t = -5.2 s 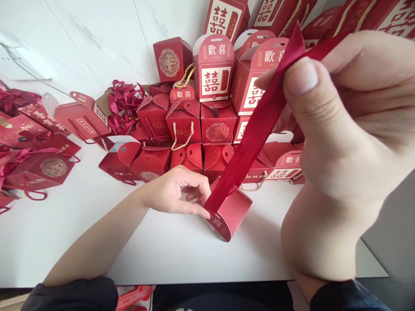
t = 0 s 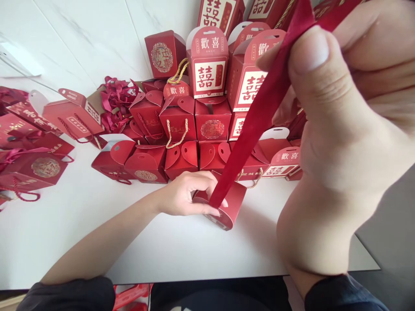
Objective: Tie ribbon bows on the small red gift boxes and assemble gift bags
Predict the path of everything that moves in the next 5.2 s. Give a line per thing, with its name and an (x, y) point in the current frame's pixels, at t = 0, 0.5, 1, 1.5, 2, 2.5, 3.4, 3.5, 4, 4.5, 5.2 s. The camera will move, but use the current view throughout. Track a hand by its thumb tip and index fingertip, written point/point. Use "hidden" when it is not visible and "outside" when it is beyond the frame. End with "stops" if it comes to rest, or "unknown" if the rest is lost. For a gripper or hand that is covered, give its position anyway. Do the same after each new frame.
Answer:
small red gift box with petal flaps: (222, 203) (222, 200) (225, 207) (222, 208) (221, 210) (221, 211) (221, 212) (221, 212) (222, 210) (218, 212) (211, 216)
crimson satin ribbon: hidden hidden hidden (270, 131) (252, 144) (255, 136) (223, 169) (223, 170) (234, 181) (218, 207) (213, 199)
left hand: (220, 217)/(224, 207) (224, 219)/(230, 169) (222, 220)/(230, 183) (221, 213)/(230, 193) (224, 214)/(230, 202) (227, 205)/(231, 200) (228, 206)/(229, 203) stops

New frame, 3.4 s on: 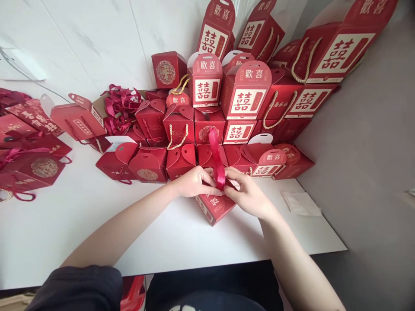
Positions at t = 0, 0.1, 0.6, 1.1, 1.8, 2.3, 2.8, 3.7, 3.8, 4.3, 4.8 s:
small red gift box with petal flaps: (217, 201) (217, 201) (218, 201) (215, 201) (210, 203) (204, 198) (200, 202) (205, 203) (206, 202) (208, 201) (208, 199)
crimson satin ribbon: (219, 166) (219, 166) (228, 176) (215, 194) (211, 189) (210, 187) (201, 194) (215, 205) (216, 204) (217, 197) (216, 192)
right hand: (224, 188)/(213, 182) (223, 191)/(212, 183) (248, 166)/(245, 171) (195, 213)/(185, 221) (220, 188)/(226, 189) (216, 184)/(221, 187) (211, 200)/(209, 201) (212, 190)/(205, 191) (213, 191)/(206, 191) (218, 186)/(210, 180) (219, 184)/(214, 178)

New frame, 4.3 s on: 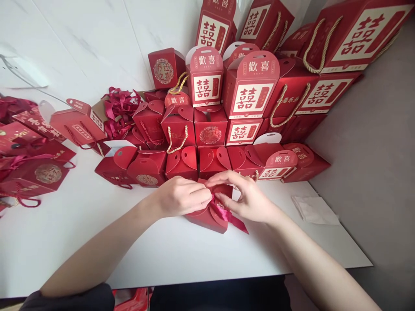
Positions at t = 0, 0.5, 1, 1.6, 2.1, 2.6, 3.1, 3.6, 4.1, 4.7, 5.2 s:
crimson satin ribbon: (219, 207) (218, 201) (218, 199) (226, 200) (226, 202) (221, 192) (218, 199) (213, 198) (210, 204) (209, 199) (206, 198)
left hand: (208, 194)/(204, 201) (207, 192)/(202, 200) (209, 194)/(200, 203) (208, 196)/(201, 204) (212, 200)/(206, 206) (209, 197)/(206, 205) (210, 200)/(208, 197) (206, 200)/(198, 193) (203, 201)/(188, 202) (194, 206)/(183, 210) (184, 217)/(186, 217)
right hand: (220, 194)/(211, 187) (221, 192)/(215, 186) (220, 194)/(212, 184) (259, 198)/(241, 190) (224, 186)/(221, 208) (233, 186)/(221, 183) (226, 190)/(221, 183) (233, 193)/(234, 189) (232, 205)/(249, 209) (230, 196)/(242, 204) (227, 195)/(236, 202)

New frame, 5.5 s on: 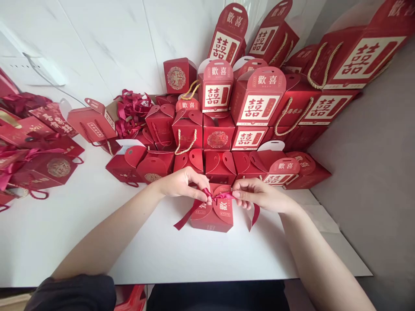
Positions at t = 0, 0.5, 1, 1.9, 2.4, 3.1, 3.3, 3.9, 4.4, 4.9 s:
crimson satin ribbon: (216, 197) (216, 197) (214, 199) (215, 199) (204, 205) (206, 202) (207, 200) (208, 199) (207, 200) (210, 197)
left hand: (208, 204)/(212, 204) (211, 202)/(212, 203) (214, 197)/(215, 199) (217, 201)/(215, 200) (216, 201)/(215, 198) (220, 200)/(208, 192) (217, 197)/(209, 190) (214, 192)/(204, 190) (215, 190)/(206, 190) (211, 201)/(215, 194)
right hand: (233, 194)/(238, 202) (234, 196)/(240, 203) (238, 201)/(241, 205) (237, 205)/(233, 207) (216, 197)/(209, 191) (218, 185)/(220, 193) (219, 187)/(222, 194) (213, 197)/(217, 192) (222, 202)/(216, 203) (218, 201)/(218, 199)

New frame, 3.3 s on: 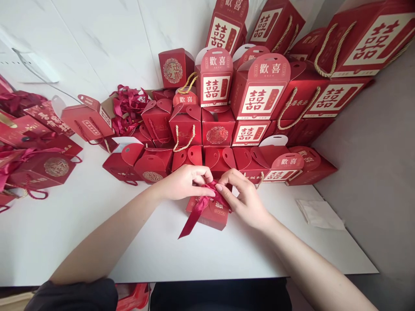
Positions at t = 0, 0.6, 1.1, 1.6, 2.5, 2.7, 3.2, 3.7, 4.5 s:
left hand: (216, 195)/(208, 188) (213, 191)/(203, 189) (215, 188)/(205, 188) (210, 200)/(214, 192) (205, 194)/(209, 197) (205, 193)/(208, 199) (206, 194)/(209, 202) (205, 194)/(209, 198) (206, 195)/(209, 195)
right hand: (218, 185)/(221, 193) (212, 195)/(217, 191) (222, 201)/(216, 201) (218, 200)/(217, 197) (218, 193)/(212, 194) (223, 187)/(220, 192) (215, 193)/(217, 197) (225, 193)/(223, 194) (217, 191)/(219, 197)

